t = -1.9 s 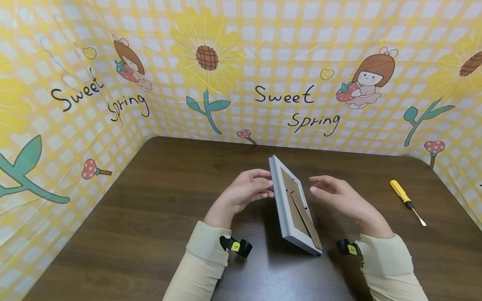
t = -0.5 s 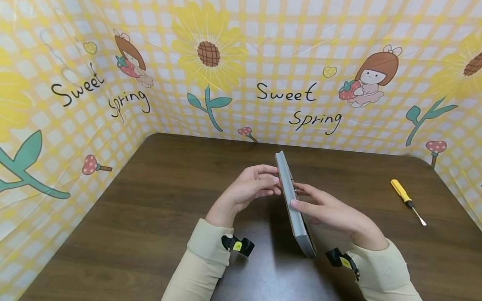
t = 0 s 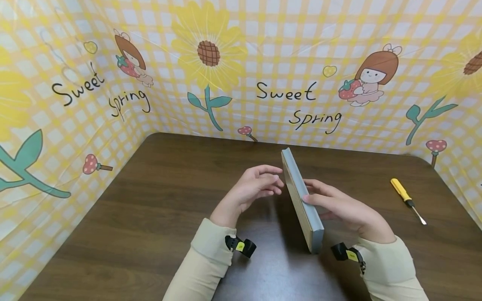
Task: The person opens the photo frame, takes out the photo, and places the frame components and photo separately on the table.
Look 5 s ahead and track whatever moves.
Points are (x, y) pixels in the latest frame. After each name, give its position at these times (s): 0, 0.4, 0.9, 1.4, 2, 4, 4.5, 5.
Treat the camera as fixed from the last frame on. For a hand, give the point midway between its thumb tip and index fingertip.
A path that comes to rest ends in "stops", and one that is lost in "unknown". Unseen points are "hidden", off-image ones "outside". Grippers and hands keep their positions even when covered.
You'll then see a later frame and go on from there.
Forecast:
cream and blue picture frame: (302, 201) (308, 199) (313, 198) (317, 199) (322, 199) (322, 203) (318, 204) (307, 205)
photo print of a potted plant: hidden (304, 201) (308, 201) (312, 200) (317, 201) (319, 204) (315, 204) (305, 205)
left hand: (272, 175) (272, 189) (275, 196) (277, 196) (284, 199) (284, 201) (279, 199) (270, 196)
right hand: (292, 189) (301, 187) (307, 188) (314, 188) (325, 189) unknown

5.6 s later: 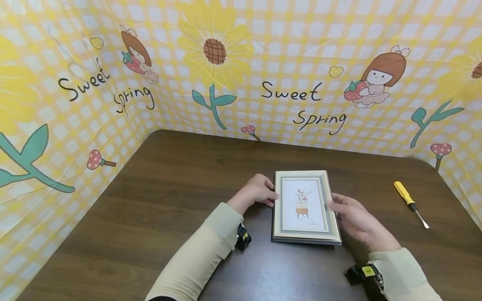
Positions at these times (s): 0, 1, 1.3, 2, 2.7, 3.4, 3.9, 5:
cream and blue picture frame: (304, 207) (305, 209) (305, 209) (305, 208) (305, 208) (305, 208) (306, 207) (315, 206)
right hand: (315, 197) (316, 202) (320, 202) (321, 205) (320, 206) (320, 206) (321, 205) (329, 203)

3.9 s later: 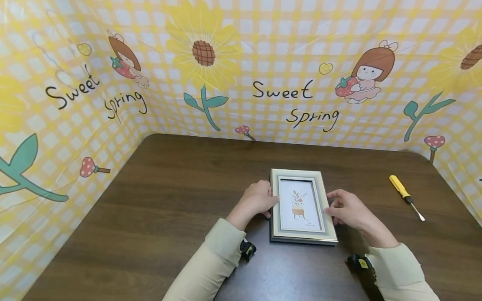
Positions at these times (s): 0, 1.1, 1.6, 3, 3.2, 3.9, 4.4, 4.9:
cream and blue picture frame: (301, 206) (310, 204) (304, 204) (309, 199) (312, 197) (326, 191) (337, 190) (350, 192)
left hand: (265, 199) (271, 198) (269, 199) (274, 187) (277, 186) (290, 186) (300, 186) (312, 189)
right hand: (317, 203) (325, 200) (318, 201) (320, 198) (325, 195) (341, 186) (351, 185) (365, 188)

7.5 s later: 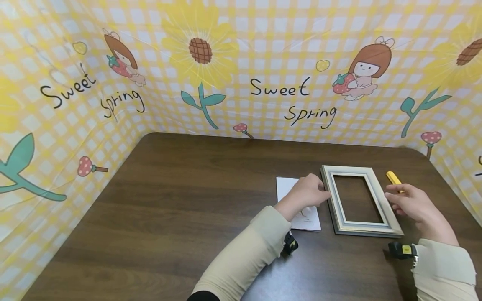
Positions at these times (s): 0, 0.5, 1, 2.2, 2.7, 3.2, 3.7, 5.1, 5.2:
clear plastic sheet: hidden hidden hidden (298, 203) (296, 203) (295, 202) (290, 199) (272, 188) (269, 186)
left hand: (317, 193) (290, 168) (273, 172) (271, 199) (271, 202) (270, 204) (269, 201) (250, 182) (248, 181)
right hand: (377, 189) (361, 175) (334, 169) (302, 188) (301, 191) (302, 196) (301, 191) stops

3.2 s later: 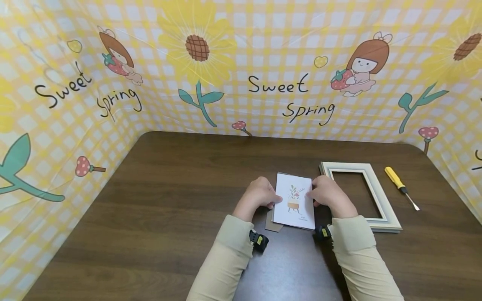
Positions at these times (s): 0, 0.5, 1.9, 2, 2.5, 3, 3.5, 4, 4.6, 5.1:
clear plastic sheet: (294, 199) (289, 196) (271, 186) (268, 184) (254, 182) (246, 183) (244, 185) (244, 187) stops
left hand: (269, 201) (268, 198) (249, 180) (247, 179) (234, 177) (225, 179) (224, 183) (223, 188) (245, 177) (265, 187)

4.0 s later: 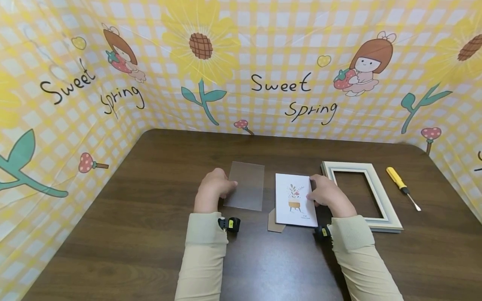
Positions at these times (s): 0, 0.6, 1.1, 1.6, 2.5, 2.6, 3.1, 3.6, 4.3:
photo print of a potted plant: (295, 200) (295, 200) (295, 200) (294, 199) (292, 197) (292, 198) (294, 194) (291, 190) (270, 180)
left hand: (224, 186) (247, 176) (266, 186) (269, 189) (268, 187) (268, 187) (271, 182) (267, 178) (247, 169)

